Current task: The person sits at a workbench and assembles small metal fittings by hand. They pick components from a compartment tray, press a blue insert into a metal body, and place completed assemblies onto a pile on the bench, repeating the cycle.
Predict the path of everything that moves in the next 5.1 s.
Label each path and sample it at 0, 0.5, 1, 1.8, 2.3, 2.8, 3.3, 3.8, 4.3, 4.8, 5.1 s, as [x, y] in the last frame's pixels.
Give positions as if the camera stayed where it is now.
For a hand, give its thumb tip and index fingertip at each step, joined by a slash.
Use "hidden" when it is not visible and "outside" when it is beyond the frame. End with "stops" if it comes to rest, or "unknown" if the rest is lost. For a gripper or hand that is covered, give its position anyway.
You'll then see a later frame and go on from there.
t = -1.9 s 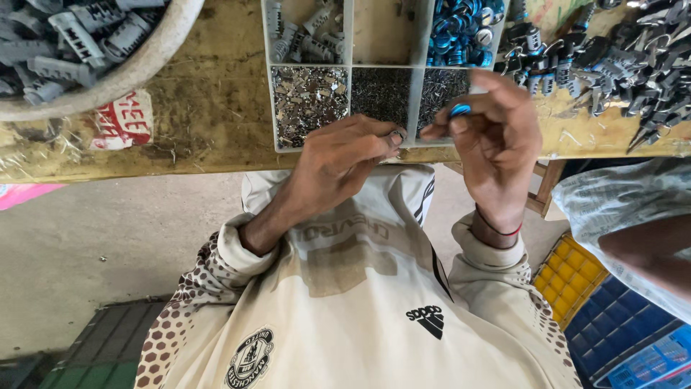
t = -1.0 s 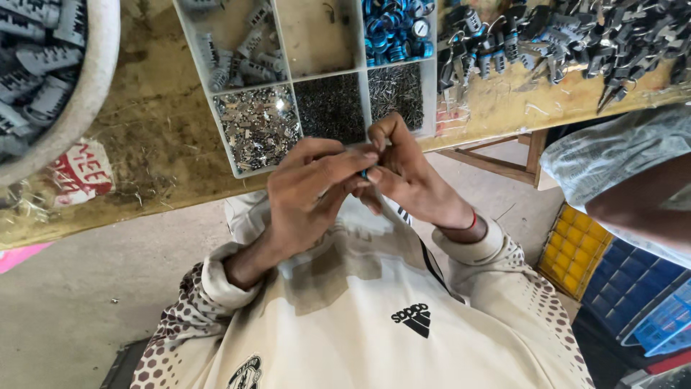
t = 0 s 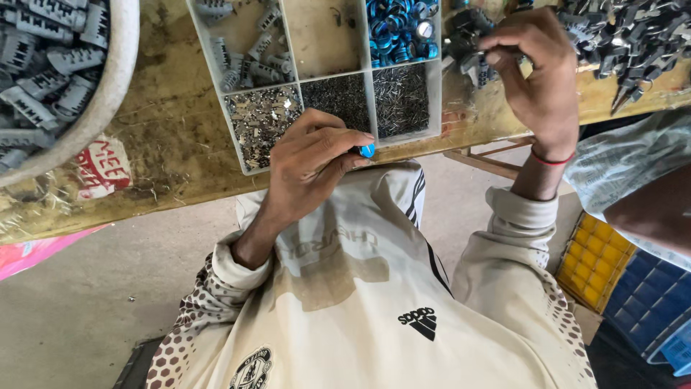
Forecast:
bunch of keys with blue-capped lock cylinders: [475, 48] [482, 49] [520, 82] [461, 111] [500, 52] stops
blue round cap: [367, 150] [367, 153] [390, 144] hidden hidden hidden hidden hidden hidden hidden hidden
grey lock cylinder: [356, 150] [356, 153] [378, 143] hidden hidden hidden hidden hidden hidden hidden hidden
small silver metal plate: hidden hidden hidden hidden hidden hidden hidden [290, 151] [352, 156] [364, 158] [368, 162]
left hand: [364, 159]/[367, 135] [368, 162]/[369, 138] [391, 151]/[401, 131] [438, 180]/[448, 140] [328, 143]/[324, 116] [284, 150]/[278, 147] [285, 150]/[273, 147] [288, 147]/[283, 139] [334, 159]/[340, 146] [353, 162]/[361, 146] [356, 165]/[363, 146]
right hand: [489, 58]/[487, 43] [505, 38]/[516, 34] [614, 79]/[593, 77] [451, 153]/[453, 124] [598, 2]/outside [356, 136]/[349, 117] [352, 126]/[357, 113] [366, 124]/[365, 115] [375, 146]/[369, 146] [377, 157]/[364, 158] [375, 159]/[369, 154]

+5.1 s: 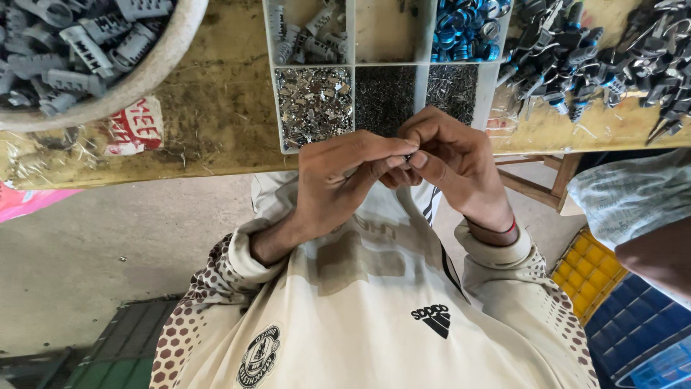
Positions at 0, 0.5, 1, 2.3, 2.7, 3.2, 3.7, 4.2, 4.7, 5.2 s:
small silver metal plate: [408, 158] [396, 158] [396, 142] [400, 149] [386, 156] hidden hidden hidden hidden hidden
left hand: [397, 159]/[409, 141] [390, 161]/[394, 149] [392, 143]/[396, 131] [392, 152]/[395, 140] [383, 167]/[388, 157] [394, 117]/[402, 104] [374, 68]/[389, 63] [419, 78]/[431, 78] [423, 135]/[416, 127] [403, 155]/[392, 158]
right hand: [415, 156]/[408, 150] [430, 141]/[430, 131] [433, 135]/[438, 127] [408, 157]/[416, 145] [393, 167]/[393, 157] outside unknown

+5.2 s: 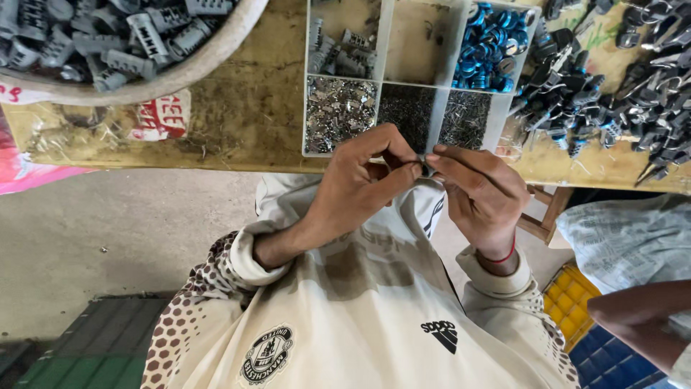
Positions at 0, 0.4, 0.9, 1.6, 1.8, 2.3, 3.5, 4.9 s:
bunch of keys with blue-capped lock cylinders: [561, 95] [561, 95] [561, 95] [561, 95] [561, 95] [561, 95] [584, 119] [537, 131]
grey lock cylinder: [424, 164] [424, 173] [422, 182] [408, 167] [413, 164] [424, 173] [431, 163] [463, 172]
blue round cap: hidden hidden hidden hidden hidden [435, 176] [442, 167] [472, 181]
left hand: [417, 169]/[406, 171] [411, 176]/[403, 175] [408, 183]/[399, 182] [398, 166]/[406, 163] [398, 169]/[408, 164] [401, 182]/[411, 176] [432, 174]/[451, 153] [465, 190]/[484, 165]
right hand: [443, 164]/[438, 157] [436, 166]/[440, 162] [431, 174]/[437, 170] [511, 78]/[518, 80] [528, 60]/[531, 71] [446, 175]/[437, 165] [662, 118]/[655, 101] [477, 196]/[485, 174]

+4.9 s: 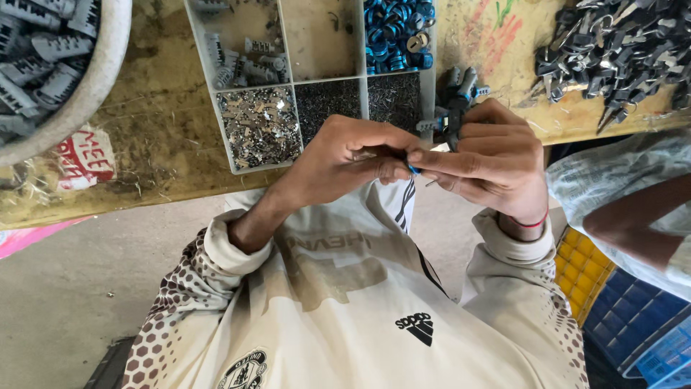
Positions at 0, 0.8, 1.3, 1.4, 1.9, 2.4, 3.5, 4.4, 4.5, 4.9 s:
bunch of keys with blue-capped lock cylinders: [459, 103] [455, 109] [443, 129] [480, 132] [504, 63] stops
left hand: [410, 175]/[421, 147] [404, 165]/[410, 138] [415, 174]/[417, 122] [407, 158]/[407, 105] [307, 137]/[314, 120] [265, 148]/[255, 143] [336, 156]/[333, 143] [333, 158]/[335, 143] [330, 158]/[333, 143] [341, 164]/[343, 150]
right hand: [424, 179]/[423, 156] [448, 133]/[481, 106] [467, 154]/[470, 120] [540, 134]/[567, 112] [602, 26]/[630, 0] [345, 140]/[335, 117] [357, 144]/[350, 146] [364, 138]/[358, 138] [366, 139]/[354, 130] [355, 160]/[359, 141]

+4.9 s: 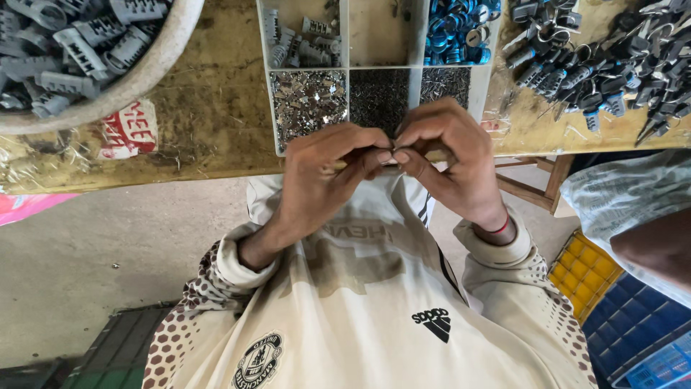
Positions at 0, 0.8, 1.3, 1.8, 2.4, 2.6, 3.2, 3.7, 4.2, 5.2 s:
grey lock cylinder: hidden hidden hidden hidden hidden hidden [334, 29] [399, 141] [399, 143] [392, 136]
small silver metal plate: [392, 151] [388, 149] [402, 148] [385, 158] [377, 161] [373, 173] [380, 156] [394, 147] hidden hidden
left hand: [382, 154]/[387, 141] [378, 150]/[383, 138] [392, 149]/[400, 141] [384, 162]/[388, 154] [369, 160]/[374, 157] [367, 171]/[374, 163] [372, 159]/[377, 153] [388, 151]/[380, 153] [398, 157]/[390, 133] [386, 142]/[384, 139]
right hand: [398, 151]/[404, 133] [451, 111]/[458, 105] [414, 152]/[421, 144] [398, 159]/[404, 155] [541, 42]/[538, 24] [481, 34]/[470, 18] [338, 52]/[348, 28] [407, 139]/[394, 126] [400, 150]/[402, 117] [514, 28]/[526, 23]

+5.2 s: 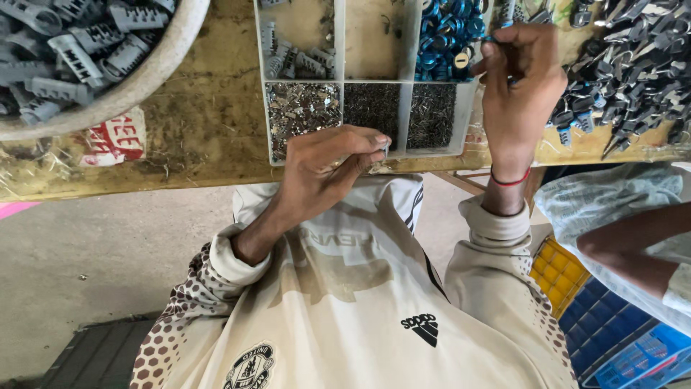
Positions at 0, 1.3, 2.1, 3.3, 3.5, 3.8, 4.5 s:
bunch of keys with blue-capped lock cylinders: [567, 92] [567, 92] [564, 85] [580, 181] [562, 126] [530, 89] [530, 89]
grey lock cylinder: [383, 147] [391, 185] [382, 166] hidden hidden hidden hidden
blue round cap: [487, 41] [398, 186] [393, 169] hidden hidden hidden hidden
left hand: [377, 152]/[375, 150] [393, 196]/[407, 170] [391, 179]/[398, 154] [408, 164]/[419, 116] [377, 156]/[392, 124] [320, 143]/[319, 131] [311, 143]/[300, 141]
right hand: [496, 49]/[506, 45] [400, 185]/[411, 163] [658, 105]/[667, 91] [635, 182]/[669, 167] [583, 107]/[594, 90] [620, 62]/[611, 46] [383, 136]/[387, 119]

